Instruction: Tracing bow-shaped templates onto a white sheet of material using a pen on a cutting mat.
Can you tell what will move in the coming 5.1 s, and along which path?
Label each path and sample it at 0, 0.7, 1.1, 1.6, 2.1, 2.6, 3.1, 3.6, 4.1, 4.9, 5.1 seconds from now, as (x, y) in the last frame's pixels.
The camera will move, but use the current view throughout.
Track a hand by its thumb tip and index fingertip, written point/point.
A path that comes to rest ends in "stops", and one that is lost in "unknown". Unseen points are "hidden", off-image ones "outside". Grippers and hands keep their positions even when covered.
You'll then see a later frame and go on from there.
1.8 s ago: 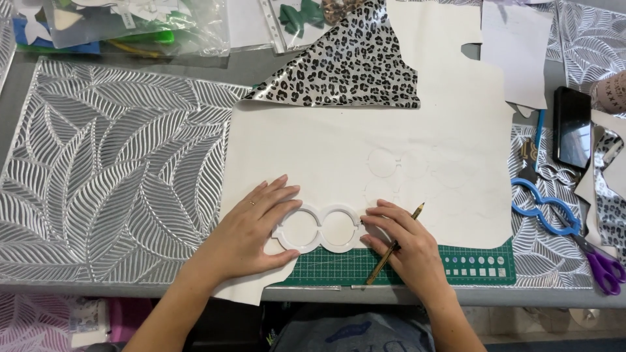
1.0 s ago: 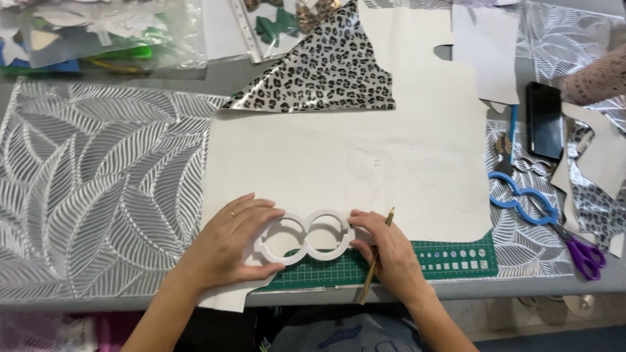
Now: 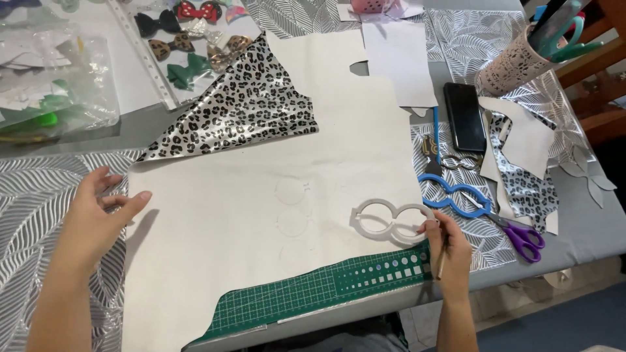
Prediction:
white bow-shaped template: (393, 221) (387, 220) (360, 272) (395, 156) (382, 143) (382, 143) (382, 140) (385, 139) (384, 140) (386, 136) (385, 134)
brown pencil: (442, 253) (440, 247) (420, 291) (456, 166) (434, 151) (436, 146) (437, 144) (438, 142) (437, 143) (463, 106) (442, 118)
large white sheet with leopard-print reverse: (272, 178) (267, 185) (235, 220) (264, 187) stops
left hand: (145, 193)/(105, 168) (126, 164)/(127, 161) (83, 197)/(75, 192) (375, 184)/(371, 121) (372, 168)/(364, 121) (367, 161)/(361, 127) (365, 157)/(361, 124) (367, 156)/(362, 124) (368, 157)/(363, 124) (378, 155)/(368, 124) (377, 154)/(369, 123)
right hand: (430, 222)/(426, 214) (424, 215)/(419, 207) (395, 258)/(387, 253) (429, 145)/(425, 132) (414, 143)/(408, 128) (416, 142)/(410, 130) (416, 138)/(411, 127) (419, 137)/(413, 126) (419, 138)/(413, 126) (447, 118)/(428, 116) (413, 120)/(412, 119)

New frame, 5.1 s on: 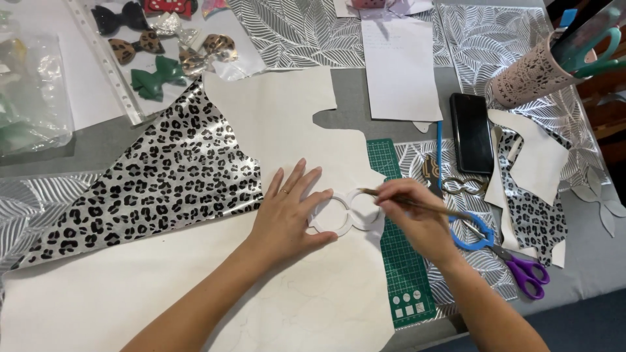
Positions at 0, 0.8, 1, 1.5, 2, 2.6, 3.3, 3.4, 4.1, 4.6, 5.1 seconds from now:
brown pencil: (416, 204) (362, 195) (364, 201) (386, 215) (400, 200) (391, 196) (421, 207) (422, 206) (367, 210) (364, 211) (360, 180)
right hand: (381, 202)/(380, 198) (329, 205)/(344, 201) (336, 202)/(349, 199) (359, 204)/(372, 208) (376, 192)/(387, 197) (370, 191)/(381, 195) (399, 193)/(407, 201) (399, 193)/(408, 201) (337, 211)/(352, 210) (334, 213)/(349, 212) (343, 200)/(353, 193)

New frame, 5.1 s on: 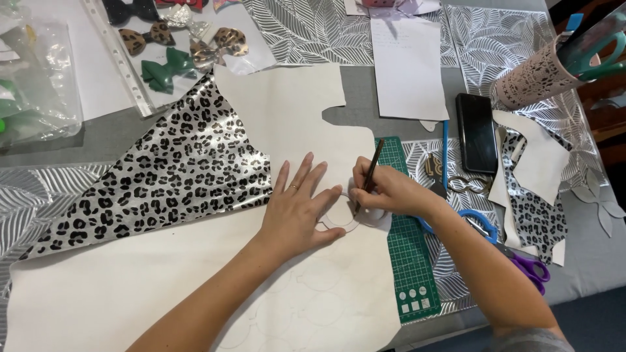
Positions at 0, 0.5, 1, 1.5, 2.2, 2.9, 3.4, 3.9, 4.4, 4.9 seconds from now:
white bow-shaped template: (355, 212) (356, 212) (357, 209) (357, 209) (357, 207) (303, 176) (294, 178) stops
brown pencil: (369, 176) (376, 169) (406, 205) (406, 206) (397, 165) (471, 197) (403, 229) (395, 229) (404, 231) (399, 232)
left hand: (345, 233)/(340, 189) (346, 235)/(339, 191) (345, 235)/(339, 192) (345, 235)/(339, 192) (345, 234)/(339, 191) (294, 203)/(279, 157) (285, 207)/(267, 164) stops
right hand: (352, 195)/(361, 188) (356, 183)/(365, 179) (384, 199)/(394, 202) (381, 201)/(392, 203) (381, 178)/(387, 178) (438, 192)/(454, 188) (377, 206)/(384, 215) (368, 207)/(376, 217) (374, 206)/(382, 217) (370, 209)/(379, 220)

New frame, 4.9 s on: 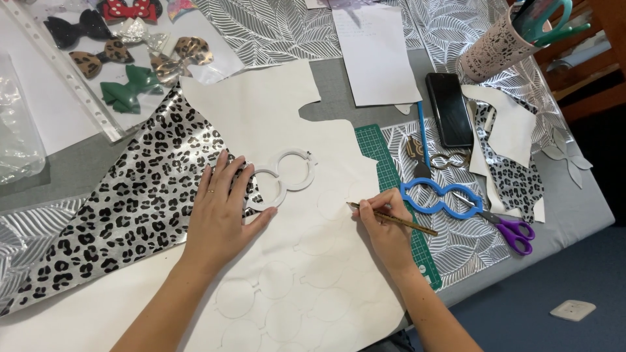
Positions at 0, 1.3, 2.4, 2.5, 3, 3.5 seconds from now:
brown pencil: (392, 219) (424, 207) (363, 220) (361, 220) (364, 221) (374, 222)
right hand: (361, 201)/(371, 210) (398, 187)/(405, 197) (328, 206)/(339, 215) (325, 206)/(337, 214) (331, 208)/(341, 216) (345, 200)/(357, 206)

